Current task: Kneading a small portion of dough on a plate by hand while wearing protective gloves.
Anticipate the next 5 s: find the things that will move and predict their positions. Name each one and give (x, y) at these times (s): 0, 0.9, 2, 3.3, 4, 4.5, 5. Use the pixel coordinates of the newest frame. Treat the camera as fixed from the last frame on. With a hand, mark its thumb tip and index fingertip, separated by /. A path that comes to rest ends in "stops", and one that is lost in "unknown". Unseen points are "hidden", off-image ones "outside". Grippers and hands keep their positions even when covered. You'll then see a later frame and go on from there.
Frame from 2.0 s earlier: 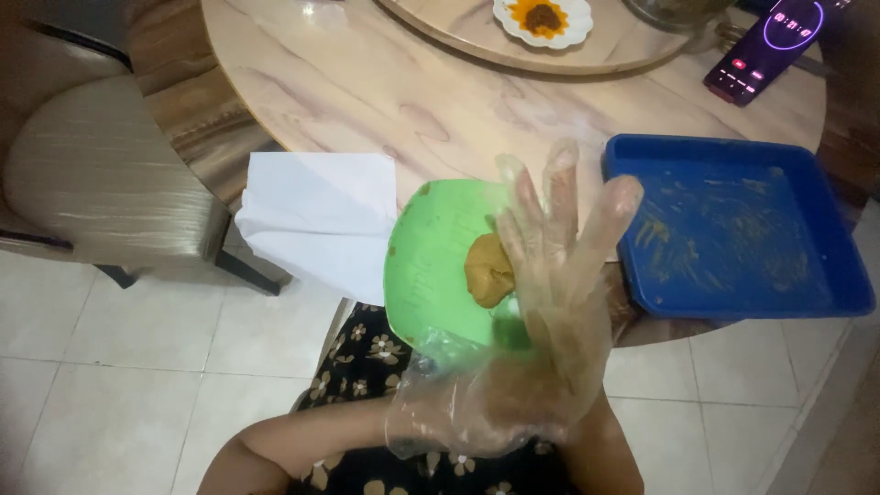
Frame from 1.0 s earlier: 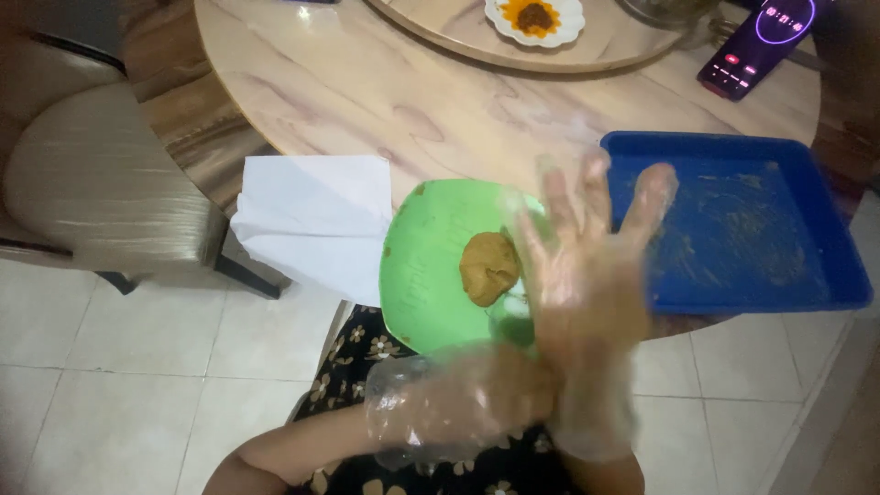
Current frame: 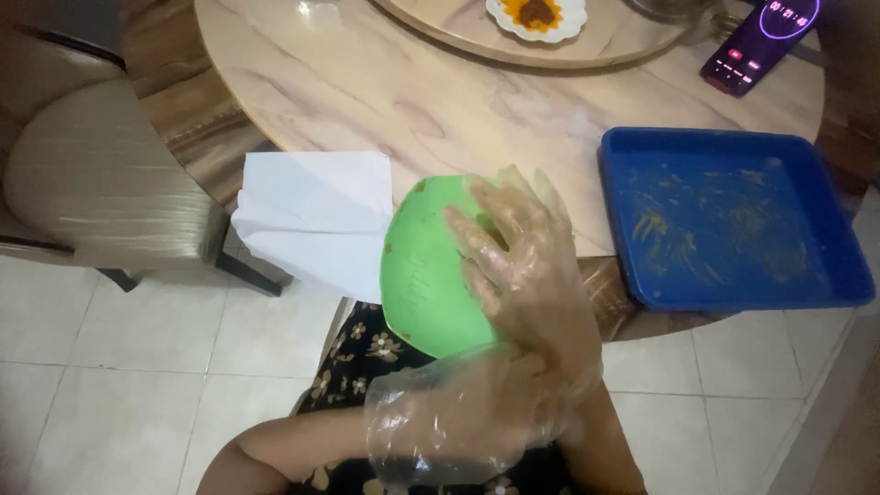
yellow-brown dough lump: hidden (483, 261) (470, 261) (475, 269) (471, 264) (459, 259) (467, 261)
left hand: (549, 418)/(562, 424) (486, 369)/(502, 353) (484, 355)/(496, 347) (487, 365)/(477, 369) stops
right hand: (464, 250)/(452, 214) (460, 300)/(469, 219) (458, 275)/(444, 238) (517, 233)/(520, 215) (498, 274)/(481, 247) (451, 288)/(432, 252) (474, 268)/(461, 255)

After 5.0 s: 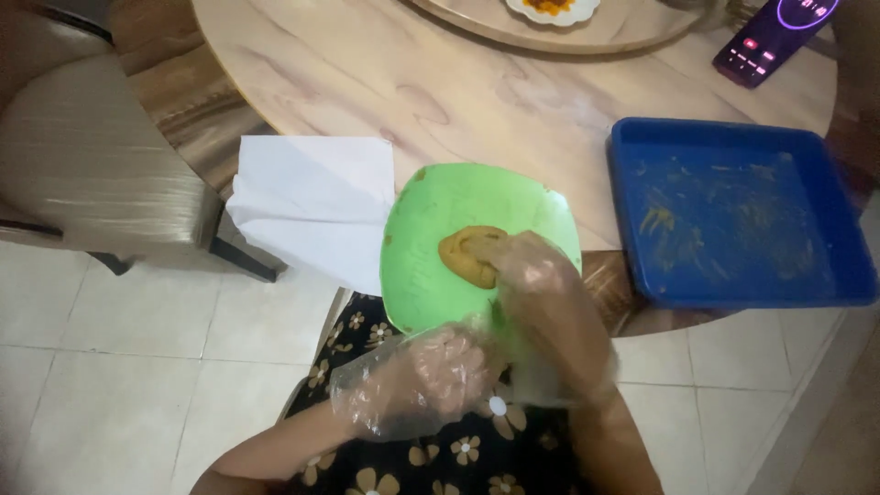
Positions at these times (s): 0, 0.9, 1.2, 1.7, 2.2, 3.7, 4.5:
yellow-brown dough lump: (474, 256) (470, 257) (469, 256) (479, 258) (481, 253) (460, 260) (459, 271)
left hand: (487, 362)/(484, 366) (491, 356)/(486, 355) (490, 361)/(498, 355) (488, 343)/(496, 344) (493, 358)/(515, 341) (478, 338)/(475, 338) (486, 349)/(485, 345)
right hand: (481, 264)/(468, 249) (474, 279)/(447, 260) (477, 259)/(463, 237) (526, 262)/(494, 252) (515, 255)/(497, 245) (446, 316)/(440, 304) (451, 324)/(438, 298)

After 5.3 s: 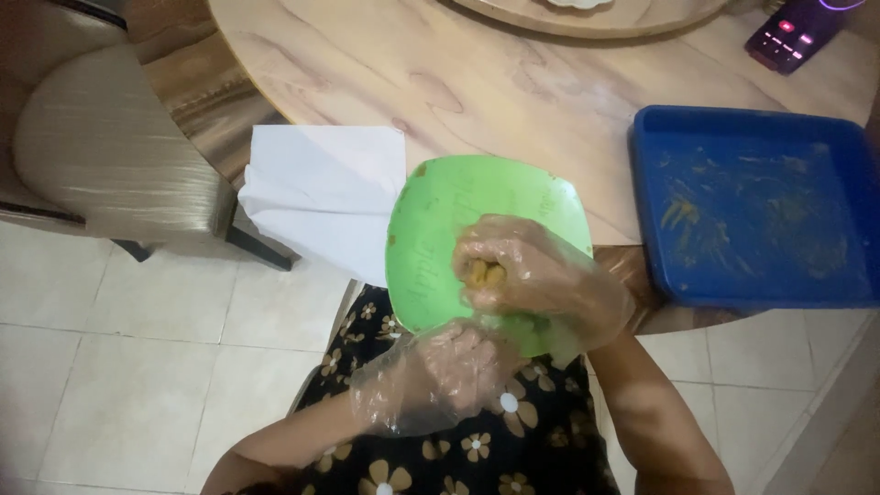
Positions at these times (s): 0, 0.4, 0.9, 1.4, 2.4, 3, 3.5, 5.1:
yellow-brown dough lump: (483, 272) (496, 280) (521, 282) (533, 263) (496, 250) (492, 246) (484, 250) (479, 255)
left hand: (510, 359)/(504, 356) (519, 359)/(518, 349) (508, 361)/(510, 352) (504, 368)/(497, 356) (513, 354)/(528, 333) (492, 343)/(498, 341) (510, 364)/(516, 350) (500, 335)/(528, 341)
right hand: (476, 269)/(475, 296) (497, 330)/(487, 316) (491, 312)/(472, 288) (522, 253)/(514, 222) (523, 186)/(505, 236) (463, 292)/(468, 271) (507, 239)/(489, 233) (466, 269)/(449, 210)

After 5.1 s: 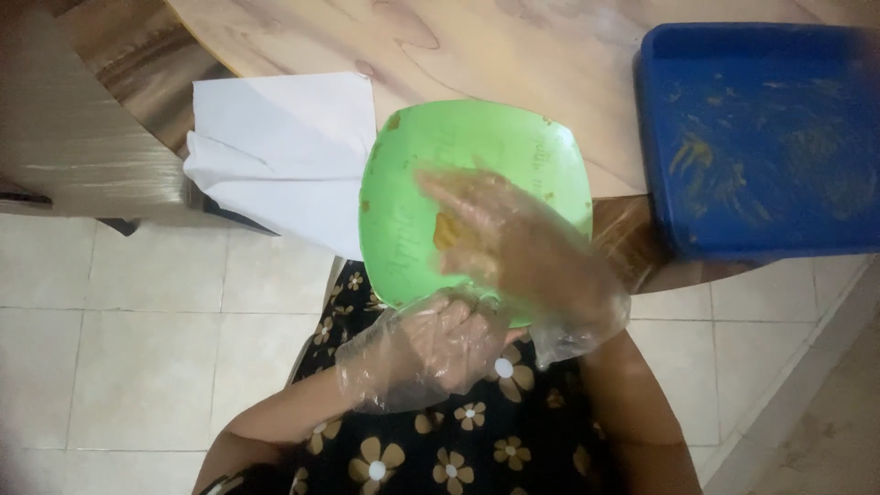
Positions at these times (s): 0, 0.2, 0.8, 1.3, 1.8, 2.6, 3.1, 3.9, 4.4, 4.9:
yellow-brown dough lump: (457, 231) (460, 245) (470, 254) (505, 264) (470, 228) (469, 218) (464, 225) (478, 223) stops
left hand: (491, 309)/(521, 312) (473, 292)/(485, 289) (497, 321)/(515, 312) (510, 311)/(482, 323) (518, 329)/(506, 317) (491, 319)/(494, 312) (503, 333)/(481, 340) (525, 340)/(497, 329) (538, 372)/(544, 363) (551, 373)/(515, 377)
right hand: (443, 248)/(419, 178) (432, 290)/(412, 236) (446, 294)/(435, 270) (482, 297)/(463, 275) (460, 230)/(429, 198) (422, 290)/(442, 232) (456, 265)/(458, 223) (562, 241)/(530, 138) (652, 230)/(599, 126) (470, 262)/(568, 111)

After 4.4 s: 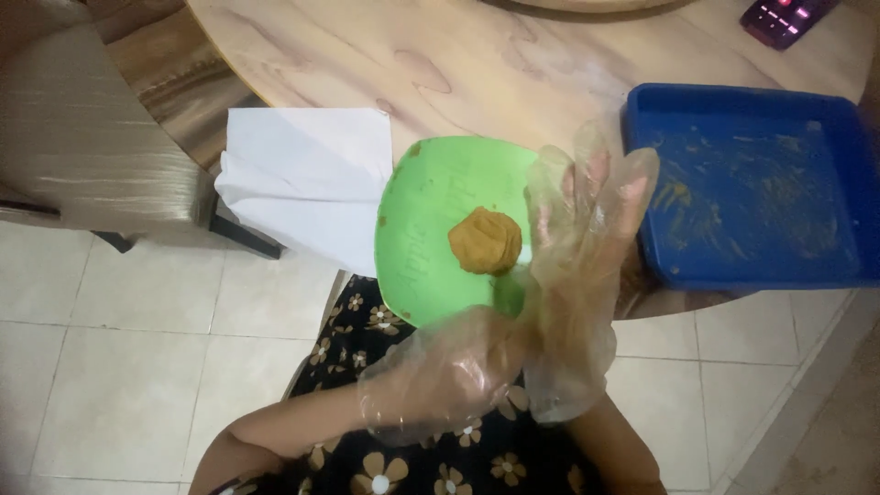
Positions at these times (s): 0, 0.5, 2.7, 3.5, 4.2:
yellow-brown dough lump: (484, 241) (484, 241) (479, 243) (463, 256) hidden
left hand: (532, 388)/(538, 380) (546, 383)/(511, 390) (443, 230)/(437, 186) (401, 206)/(413, 167) (409, 188)/(422, 162)
right hand: (637, 252)/(590, 160) (479, 269)/(565, 147) (493, 222)/(481, 177) (443, 285)/(431, 288) (503, 324)/(467, 286)

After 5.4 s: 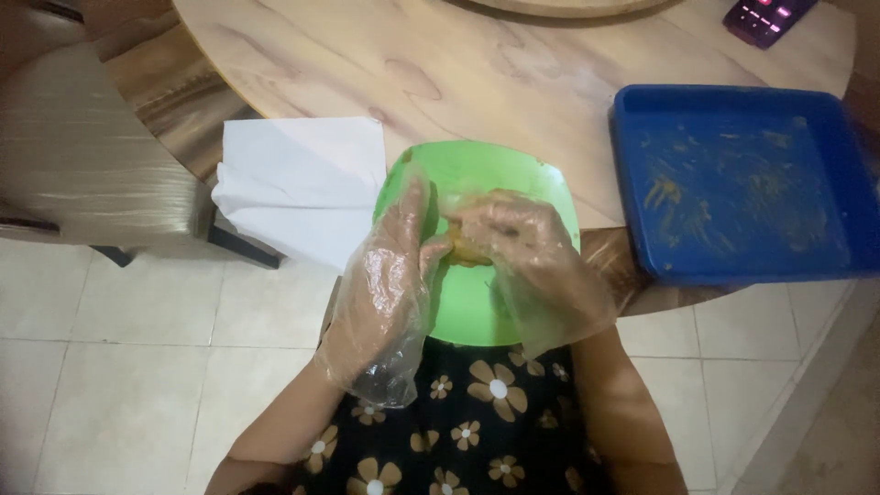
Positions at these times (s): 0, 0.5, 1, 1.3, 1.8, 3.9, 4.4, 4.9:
yellow-brown dough lump: (470, 247) (473, 237) (473, 237) (473, 237) (473, 237) (472, 221) (473, 236) (465, 232)
left hand: (460, 244)/(428, 181) (440, 258)/(423, 197) (536, 356)/(530, 301) (504, 336)/(512, 343) (514, 365)/(518, 350) (438, 306)/(451, 295) (496, 366)/(493, 371) (500, 360)/(496, 366)
right hand: (458, 236)/(443, 207) (509, 177)/(476, 169) (549, 225)/(546, 174) (573, 205)/(566, 161) (502, 227)/(532, 146) (466, 251)/(464, 201) (502, 266)/(504, 270) (471, 255)/(457, 262)

